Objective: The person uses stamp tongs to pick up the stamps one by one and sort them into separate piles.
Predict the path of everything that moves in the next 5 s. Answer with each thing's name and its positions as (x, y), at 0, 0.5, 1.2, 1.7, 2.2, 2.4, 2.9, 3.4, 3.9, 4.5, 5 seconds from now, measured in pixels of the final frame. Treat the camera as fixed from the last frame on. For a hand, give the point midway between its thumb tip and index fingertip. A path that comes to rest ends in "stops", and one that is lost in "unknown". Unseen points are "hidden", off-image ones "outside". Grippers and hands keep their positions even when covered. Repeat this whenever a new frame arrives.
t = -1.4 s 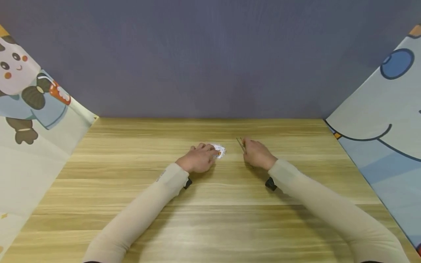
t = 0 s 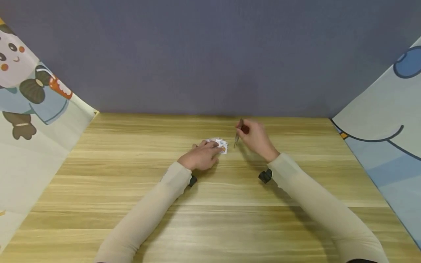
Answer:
metal stamp tongs: (238, 132) (233, 132) (233, 133) (253, 120) (270, 119) (267, 120) (266, 119) (242, 127) (234, 128) stops
small square picture stamp: hidden (223, 150) (223, 150) (238, 135) (255, 134) stops
right hand: (238, 130) (232, 134) (232, 133) (250, 122) (267, 120) (265, 121) (262, 121) (241, 128) (232, 129) stops

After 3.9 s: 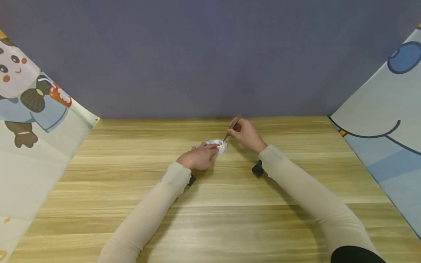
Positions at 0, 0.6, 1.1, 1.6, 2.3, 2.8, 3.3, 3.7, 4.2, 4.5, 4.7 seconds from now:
metal stamp tongs: (232, 129) (229, 130) (232, 128) (231, 131) (249, 116) (252, 115) (261, 116) (268, 119) (268, 123) (247, 126) (233, 134)
small square stamp with orange picture: (221, 145) (221, 145) (221, 145) (222, 145) (232, 127) (235, 127) (244, 128) (252, 133) stops
right hand: (230, 130) (229, 130) (230, 129) (230, 131) (246, 116) (249, 115) (259, 115) (267, 120) (266, 124) (245, 128) (235, 133)

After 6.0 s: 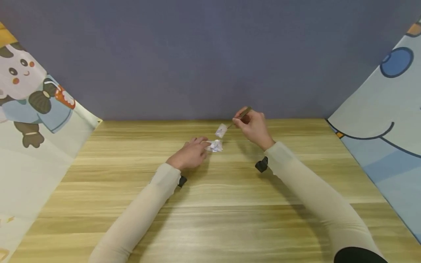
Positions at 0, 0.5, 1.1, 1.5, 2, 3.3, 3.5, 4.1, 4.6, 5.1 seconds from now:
metal stamp tongs: (239, 118) (209, 122) (187, 125) (191, 125) (203, 118) (231, 128) (234, 125) (212, 119) (192, 117) (185, 119)
pale pink rectangular stamp: (221, 131) (196, 135) (180, 138) (181, 139) (181, 135) (178, 140) (178, 140) (178, 140) hidden hidden
pale pink rectangular stamp: hidden hidden hidden hidden hidden (220, 143) (222, 141) (200, 135) (182, 135) (180, 134)
left hand: (211, 148) (194, 144) (184, 150) (183, 150) (189, 144) (216, 155) (215, 155) (190, 145) (178, 142) (182, 145)
right hand: (236, 119) (207, 122) (186, 126) (189, 126) (201, 119) (229, 128) (231, 126) (210, 119) (189, 118) (183, 120)

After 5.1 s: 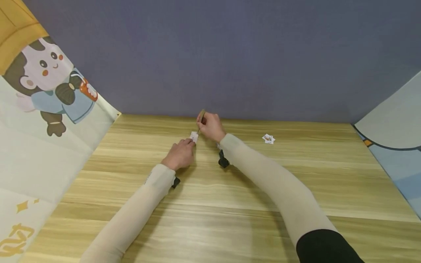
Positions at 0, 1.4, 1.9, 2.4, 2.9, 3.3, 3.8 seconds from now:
metal stamp tongs: (201, 121) (237, 140) (241, 146) (240, 147) (245, 146) (243, 146) (242, 147)
pale pink rectangular stamp: (194, 137) (190, 147) stops
left hand: (194, 148) (217, 161) (226, 167) (226, 167) unknown
right hand: (198, 122) (235, 142) (239, 149) stops

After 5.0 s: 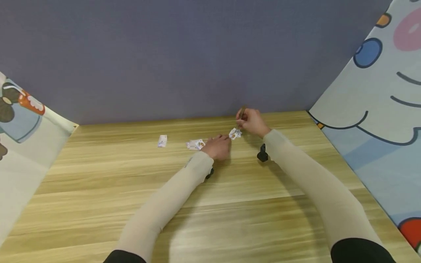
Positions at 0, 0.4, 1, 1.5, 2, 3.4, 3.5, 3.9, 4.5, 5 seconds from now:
metal stamp tongs: (241, 118) (239, 120) (231, 120) (217, 130) (209, 132) (207, 131) (207, 130) (213, 127) (234, 119) (243, 121)
small square picture stamp: (200, 145) (200, 145) (200, 145) (200, 145) (200, 145) (200, 145) (200, 145) (204, 140) (223, 132) (233, 133)
left hand: (232, 146) (232, 147) (224, 142) (199, 147) (199, 154) (200, 154) (200, 154) (200, 154) (215, 147) (234, 145)
right hand: (239, 121) (238, 122) (229, 120) (215, 130) (208, 133) (204, 133) (205, 132) (211, 128) (231, 120) (241, 122)

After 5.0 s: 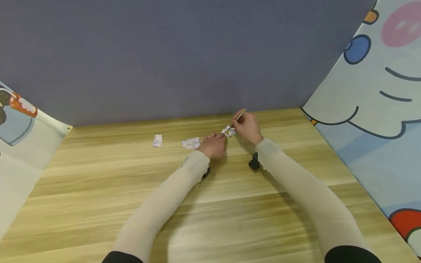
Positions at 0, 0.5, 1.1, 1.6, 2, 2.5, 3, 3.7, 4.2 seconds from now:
metal stamp tongs: (237, 119) (238, 121) (238, 122) (218, 120) (204, 126) (206, 129) (206, 126) (210, 118) (195, 117)
pale pink rectangular stamp: hidden hidden hidden (194, 142) (194, 142) (194, 142) (196, 142) (200, 133) (185, 133)
left hand: (228, 143) (229, 143) (209, 140) (192, 149) (193, 154) (195, 149) (196, 151) (198, 150) (179, 145)
right hand: (235, 120) (237, 123) (237, 124) (216, 123) (202, 128) (204, 132) (203, 129) (207, 120) (192, 118)

